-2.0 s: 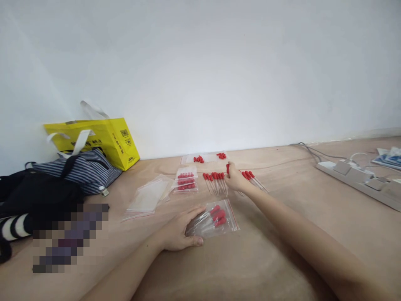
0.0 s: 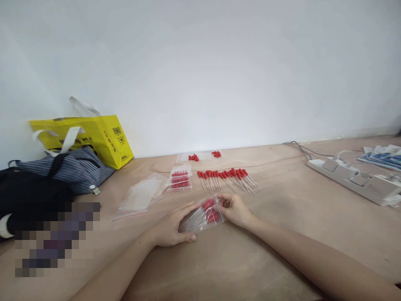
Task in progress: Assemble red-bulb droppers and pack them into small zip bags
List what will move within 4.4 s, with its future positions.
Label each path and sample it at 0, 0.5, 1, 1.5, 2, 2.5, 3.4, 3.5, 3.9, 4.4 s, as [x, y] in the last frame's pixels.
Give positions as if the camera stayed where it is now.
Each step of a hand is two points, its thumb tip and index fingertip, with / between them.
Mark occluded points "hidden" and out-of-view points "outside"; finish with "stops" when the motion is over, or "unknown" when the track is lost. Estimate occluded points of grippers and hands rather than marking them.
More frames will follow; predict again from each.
small clear zip bag: [203, 217] [204, 218] [201, 212] [194, 211] [190, 208] [189, 205] [191, 206] [191, 205] [192, 206] [174, 209]
right hand: [213, 207]/[210, 206] [214, 209]/[220, 214] [220, 220]/[212, 208] [215, 223]/[205, 213] [209, 214]/[211, 215] [204, 217]/[207, 219] [208, 215]/[210, 219] [208, 216]/[210, 219] [211, 214]/[211, 216] [208, 222]/[205, 220]

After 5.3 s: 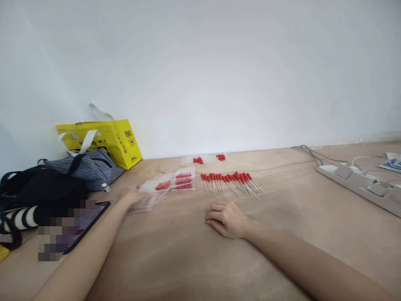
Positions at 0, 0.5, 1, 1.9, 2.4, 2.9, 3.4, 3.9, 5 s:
small clear zip bag: hidden [142, 201] [180, 223] [219, 237] [217, 230] [213, 230] [209, 227] hidden [206, 225]
spare empty zip bags: [142, 199] [140, 200] [176, 221] [149, 204] stops
right hand: [209, 223]/[208, 223] [210, 223]/[208, 224] [205, 217]/[207, 226] [213, 219]/[208, 213] [224, 221]/[229, 221] [236, 238]/[237, 232] [231, 239]/[227, 229] [232, 239]/[226, 229] [233, 272]/[212, 234]

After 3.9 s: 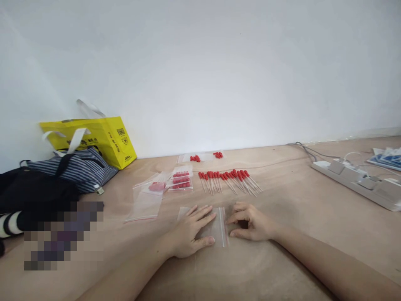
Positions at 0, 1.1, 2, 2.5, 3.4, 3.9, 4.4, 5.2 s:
small clear zip bag: hidden [205, 224] [208, 217] [207, 216] [207, 218] [209, 216] stops
red-bulb dropper: hidden hidden [216, 179] [225, 175] [209, 215] stops
red-bulb dropper: hidden hidden hidden hidden hidden hidden [206, 182] [226, 197]
right hand: [231, 238]/[225, 228] [233, 271]/[211, 234] [210, 177]/[215, 171] [225, 174]/[225, 164] [215, 212]/[214, 215] [214, 182]/[214, 180] [204, 182]/[205, 178] [227, 192]/[231, 191]

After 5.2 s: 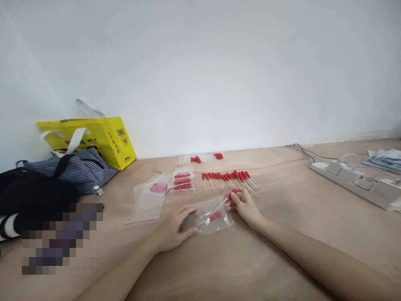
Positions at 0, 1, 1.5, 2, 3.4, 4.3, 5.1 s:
red-bulb dropper: [228, 197] [211, 214] [211, 214] [212, 213] hidden hidden hidden
red-bulb dropper: hidden [207, 180] [215, 187] [226, 196] hidden hidden hidden
red-bulb dropper: [203, 181] [203, 181] [203, 181] [203, 181] [202, 173] [224, 197] [209, 206]
right hand: [229, 192]/[234, 192] [205, 182]/[205, 178] unknown

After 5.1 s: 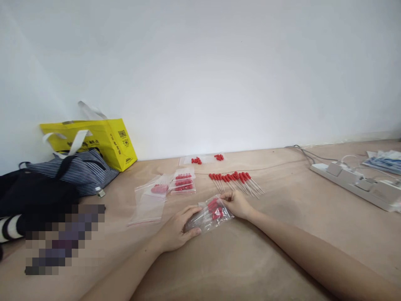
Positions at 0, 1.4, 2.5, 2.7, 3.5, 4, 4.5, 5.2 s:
red-bulb dropper: hidden [216, 181] [241, 196] [240, 197] [215, 212] hidden hidden hidden
left hand: [200, 230]/[204, 210] [200, 231]/[205, 212] [200, 230]/[205, 213] [200, 230]/[205, 212] [200, 229]/[204, 211] [200, 229]/[204, 212] [200, 229]/[205, 212] [188, 210]/[194, 203]
right hand: [216, 202]/[217, 207] [214, 183]/[216, 180] [237, 194]/[242, 183] [238, 193]/[240, 191] [230, 210]/[230, 205] [226, 219]/[227, 219] [224, 225]/[228, 223] [226, 220]/[218, 216]

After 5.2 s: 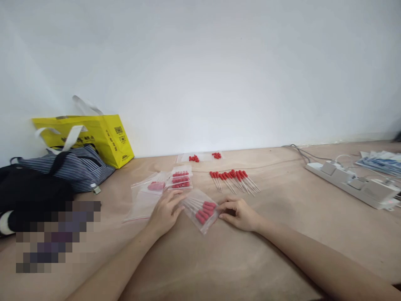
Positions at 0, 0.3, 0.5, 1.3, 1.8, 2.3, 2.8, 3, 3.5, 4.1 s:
small clear zip bag: [200, 209] [202, 207] [201, 207] [199, 205] [200, 201] stops
left hand: [184, 208]/[190, 200] [197, 221]/[197, 208] [196, 223]/[199, 211] [190, 212]/[195, 211] [188, 213]/[192, 212] [188, 216]/[191, 216] [181, 215]/[191, 213] [181, 215]/[191, 213] [187, 215]/[197, 214] [197, 214]/[202, 215]
right hand: [221, 218]/[214, 214] [213, 223]/[209, 214] [208, 220]/[203, 209] [212, 224]/[207, 214] [214, 212]/[211, 213] [213, 209]/[213, 214] [215, 209]/[214, 214] [215, 209]/[214, 214] [211, 211]/[211, 215] [205, 214]/[203, 216]

